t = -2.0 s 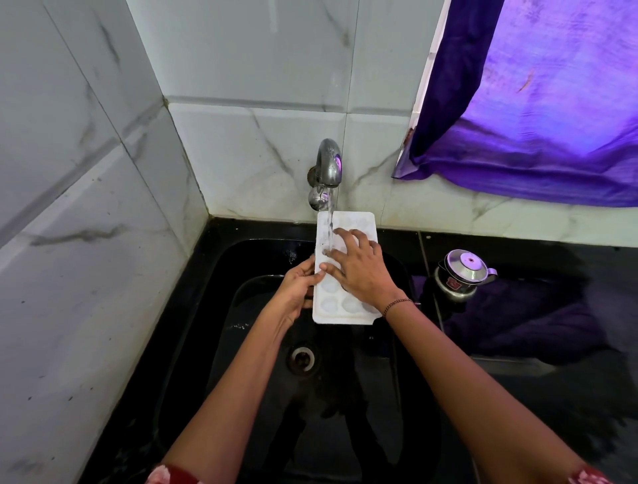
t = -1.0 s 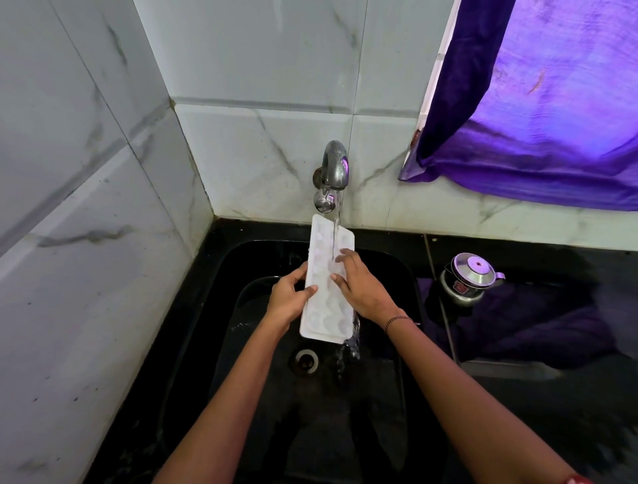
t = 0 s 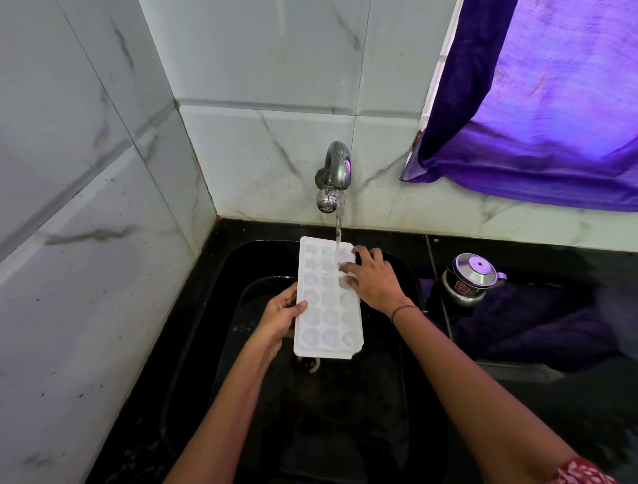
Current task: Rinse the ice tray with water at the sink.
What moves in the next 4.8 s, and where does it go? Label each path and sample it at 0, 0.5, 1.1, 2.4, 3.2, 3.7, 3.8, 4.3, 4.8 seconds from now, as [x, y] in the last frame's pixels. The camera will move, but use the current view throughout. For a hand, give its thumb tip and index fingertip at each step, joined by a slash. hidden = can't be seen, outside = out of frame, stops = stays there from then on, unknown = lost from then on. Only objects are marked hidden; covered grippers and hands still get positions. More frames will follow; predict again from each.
white plastic ice tray: [328, 297] [326, 306] [336, 307] [341, 305] [320, 320] [322, 322] [321, 323] [337, 324] [339, 321]
left hand: [307, 304]/[305, 280] [304, 314]/[302, 291] [313, 314]/[312, 291] [322, 311]/[317, 285] [299, 325]/[295, 301] [297, 333]/[293, 310] [299, 333]/[294, 310] [314, 331]/[312, 307] [316, 328]/[318, 304]
right hand: [345, 273]/[341, 262] [340, 279]/[336, 262] [336, 278]/[334, 268] [334, 283]/[325, 263] [348, 282]/[342, 268] [334, 280]/[338, 269] [336, 283]/[339, 270] [338, 275]/[342, 271] [324, 283]/[337, 264]

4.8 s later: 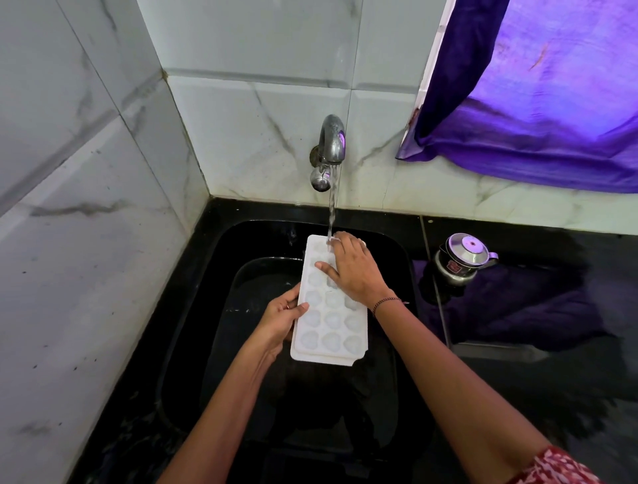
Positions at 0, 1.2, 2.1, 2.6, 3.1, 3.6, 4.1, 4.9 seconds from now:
white plastic ice tray: [332, 298] [337, 288] [317, 274] [317, 291] [319, 257] [314, 259] [316, 265] [326, 251]
left hand: [309, 305]/[311, 282] [313, 299]/[311, 274] [300, 269]/[306, 261] [310, 228]/[327, 241] [269, 284]/[274, 281] [287, 303]/[287, 289] [288, 302]/[285, 287] [302, 293]/[298, 278]
right hand: [317, 261]/[331, 244] [310, 277]/[310, 246] [315, 279]/[322, 257] [321, 268]/[324, 250] [346, 228]/[350, 220] [342, 212]/[355, 188] [318, 269]/[320, 251] [309, 276]/[318, 258]

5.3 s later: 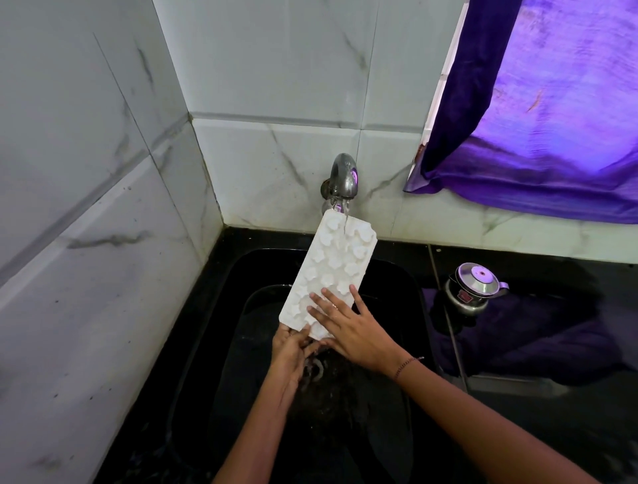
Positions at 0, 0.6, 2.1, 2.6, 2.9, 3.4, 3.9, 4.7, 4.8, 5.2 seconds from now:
white plastic ice tray: [330, 273] [320, 291] [311, 284] [327, 288] [323, 284] [329, 299] [325, 306] [342, 293] [348, 294] [341, 290]
left hand: [311, 324]/[305, 308] [314, 337]/[308, 326] [315, 335]/[317, 327] [317, 338]/[313, 326] [307, 335]/[303, 320] [306, 344]/[302, 331] [284, 338]/[278, 326] [277, 294]/[284, 291] [284, 290]/[295, 288] [279, 287]/[287, 285]
right hand: [320, 337]/[313, 303] [330, 333]/[330, 315] [311, 332]/[333, 296] [333, 266]/[341, 231] [299, 318]/[292, 285] [357, 256]/[374, 236] [375, 250]/[363, 272] [349, 278]/[368, 250] [327, 290]/[344, 259] [319, 329]/[317, 294]

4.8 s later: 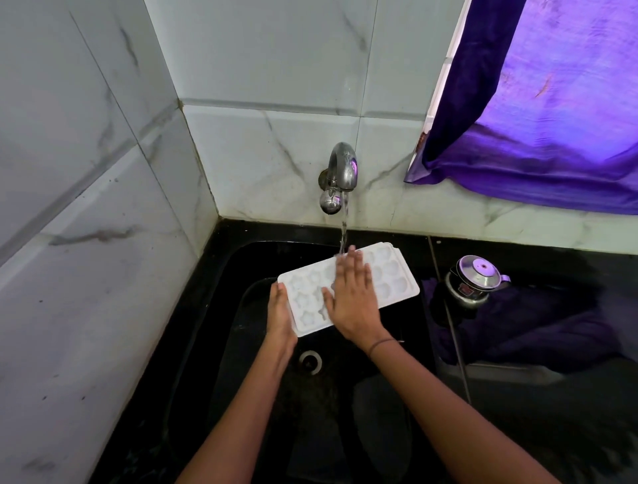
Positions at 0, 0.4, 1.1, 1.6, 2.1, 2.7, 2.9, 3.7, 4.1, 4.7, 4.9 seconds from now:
white plastic ice tray: [347, 288] [340, 284] [330, 286] [328, 297] [315, 294] [326, 306] [320, 306] [316, 288] [311, 288] [303, 290] [301, 288]
left hand: [282, 284]/[293, 282] [276, 281]/[285, 279] [266, 279]/[276, 277] [265, 285]/[276, 287] [249, 285]/[262, 288] [282, 311]/[271, 294] [271, 309]/[264, 294] [246, 292]/[243, 303] [239, 286]/[238, 289] [223, 292]/[224, 286] [230, 290]/[215, 284]
right hand: [325, 285]/[343, 253] [318, 324]/[316, 289] [320, 282]/[321, 252] [320, 194]/[332, 188] [353, 247]/[365, 253] [377, 287]/[388, 299] [372, 294]/[385, 302] [386, 290]/[400, 293] [383, 288]/[396, 292] [379, 298]/[385, 299] [366, 299]/[379, 301]

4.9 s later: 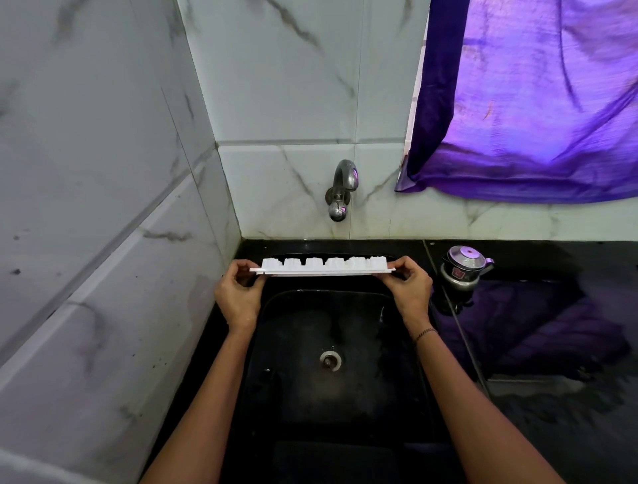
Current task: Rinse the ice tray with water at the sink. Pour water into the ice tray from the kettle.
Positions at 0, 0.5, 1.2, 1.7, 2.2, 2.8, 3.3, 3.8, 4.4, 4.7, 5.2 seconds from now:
white plastic ice tray: [323, 266] [331, 298] [429, 322] [493, 324] [509, 329] stops
small steel kettle: [464, 267] [464, 267] [464, 267] [464, 267] [464, 267] [464, 267] [465, 264] [484, 253] [505, 283] [503, 287] [499, 289]
left hand: [267, 273]/[257, 266] [273, 292]/[269, 291] [367, 308]/[370, 312] [434, 312]/[439, 313] [449, 320]/[453, 320] [452, 267]/[440, 267] [447, 251]/[455, 254] [460, 242]/[475, 241] [454, 309]/[442, 296] [452, 315]/[441, 298] [456, 315]/[442, 298]
right hand: [374, 274]/[385, 271] [390, 292]/[385, 291] [490, 323]/[481, 327] [554, 325]/[547, 319] [573, 336]/[565, 326] [522, 250]/[515, 262] [477, 255]/[479, 263] [489, 238]/[511, 251] [510, 261]/[539, 277] [506, 266]/[528, 282] [499, 268]/[520, 285]

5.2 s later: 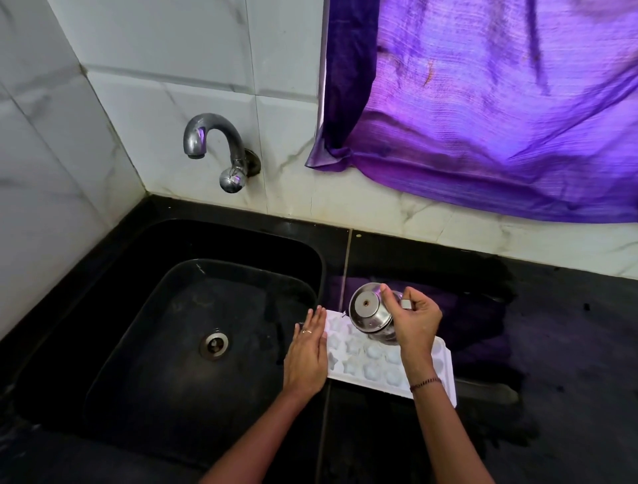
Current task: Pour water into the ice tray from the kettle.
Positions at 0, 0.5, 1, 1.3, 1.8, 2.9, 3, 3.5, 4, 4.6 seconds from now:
small steel kettle: [377, 312] [378, 312] [386, 312] [396, 316] [400, 318] [420, 322] [424, 324] [428, 325] stops
right hand: [384, 288]/[399, 314] [382, 286]/[402, 314] [397, 285]/[416, 313] [407, 288]/[425, 315] [406, 291]/[425, 317] [430, 293]/[451, 322] [435, 295]/[457, 325] [435, 297]/[457, 327] [433, 297]/[456, 326] [443, 296]/[464, 326]

